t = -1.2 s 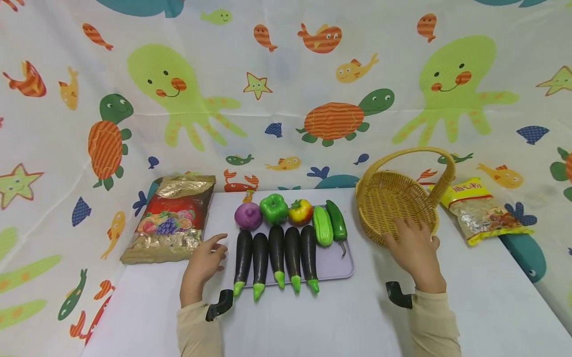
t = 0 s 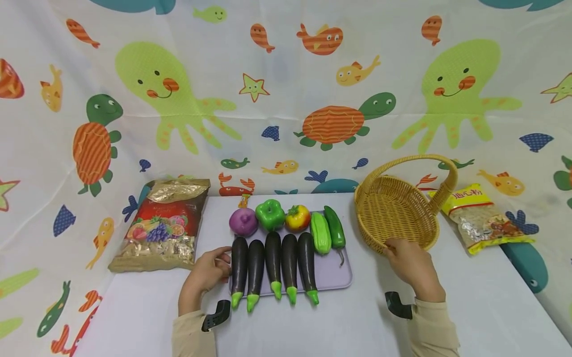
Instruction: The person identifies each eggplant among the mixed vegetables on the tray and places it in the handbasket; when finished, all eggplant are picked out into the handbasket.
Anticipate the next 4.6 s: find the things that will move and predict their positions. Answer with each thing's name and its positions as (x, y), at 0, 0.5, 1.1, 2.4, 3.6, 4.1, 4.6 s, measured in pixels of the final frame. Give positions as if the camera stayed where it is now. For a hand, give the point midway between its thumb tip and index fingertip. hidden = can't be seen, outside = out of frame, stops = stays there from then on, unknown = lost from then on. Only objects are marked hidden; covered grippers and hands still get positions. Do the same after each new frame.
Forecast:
yellow wicker handbasket: (397, 212) (396, 212) (396, 213) (396, 230) stops
dark purple eggplant: (307, 264) (307, 264) (307, 264) (307, 264) (307, 264) (310, 265) (319, 271)
right hand: (380, 249) (380, 249) (381, 251) (379, 264) (306, 286) (311, 285) (332, 291)

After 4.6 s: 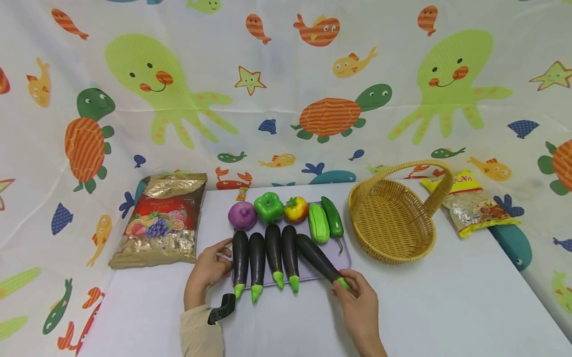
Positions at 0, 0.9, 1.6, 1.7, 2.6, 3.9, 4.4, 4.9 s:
dark purple eggplant: (319, 260) (409, 232) (383, 216) (379, 217) (372, 229) (375, 232) stops
right hand: (332, 279) (438, 213) (387, 186) (379, 187) (361, 204) (361, 206) (363, 205) (386, 212)

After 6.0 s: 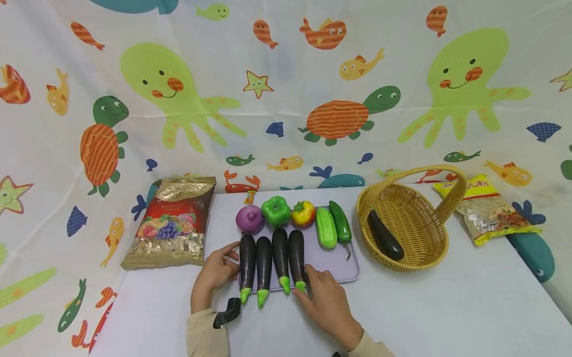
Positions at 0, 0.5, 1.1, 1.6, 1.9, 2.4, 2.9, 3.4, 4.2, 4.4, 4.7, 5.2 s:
dark purple eggplant: (297, 259) (298, 258) (308, 257) (309, 255) (310, 256) (312, 256) (319, 261) (333, 268) (356, 284) (361, 282) (366, 280) (377, 270)
right hand: (294, 281) (301, 281) (317, 273) (320, 270) (321, 271) (327, 269) (340, 267) (362, 261) (385, 259) (390, 256) (394, 252) (404, 239)

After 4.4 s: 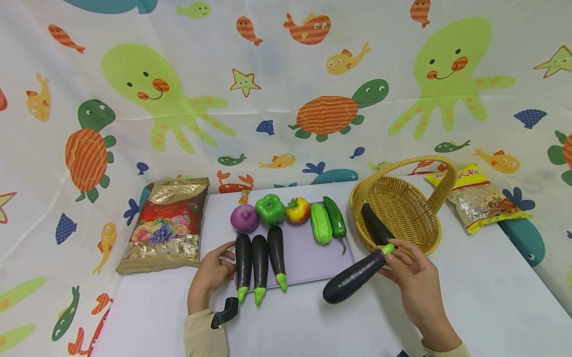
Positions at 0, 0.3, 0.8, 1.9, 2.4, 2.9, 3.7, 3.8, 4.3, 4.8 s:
dark purple eggplant: (356, 276) (361, 274) (371, 264) (396, 216) (406, 220) (394, 224) (387, 227) stops
right hand: (383, 249) (387, 245) (396, 232) (396, 180) (390, 188) (376, 194) (367, 198) stops

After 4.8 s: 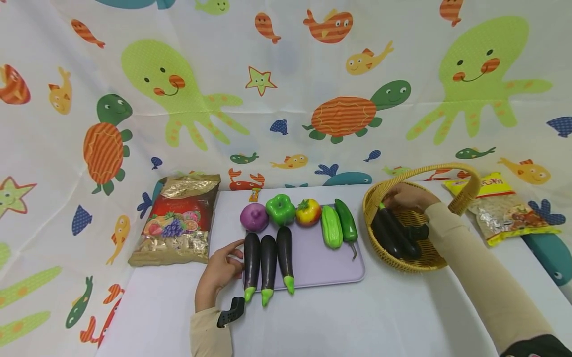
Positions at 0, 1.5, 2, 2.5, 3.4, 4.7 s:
dark purple eggplant: (285, 256) (285, 256) (285, 256) (285, 256) (289, 253) (300, 247)
right hand: (379, 205) (405, 239) (312, 257) (284, 281) (296, 276) (314, 252)

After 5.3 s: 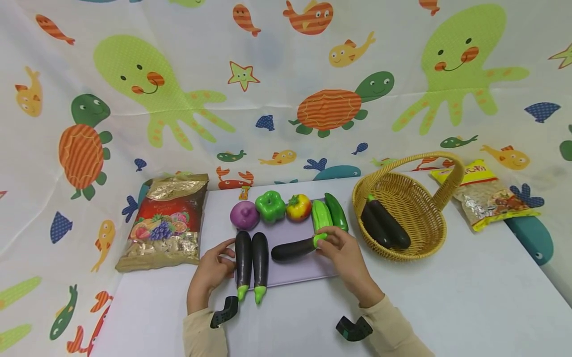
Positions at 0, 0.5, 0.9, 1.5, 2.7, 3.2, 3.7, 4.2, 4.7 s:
dark purple eggplant: (296, 249) (302, 251) (305, 252) (307, 260) (381, 259) (407, 228) (401, 209) (409, 210) (412, 213)
right hand: (313, 240) (322, 233) (327, 229) (330, 226) (401, 216) (421, 189) (399, 171) (396, 173) (391, 179)

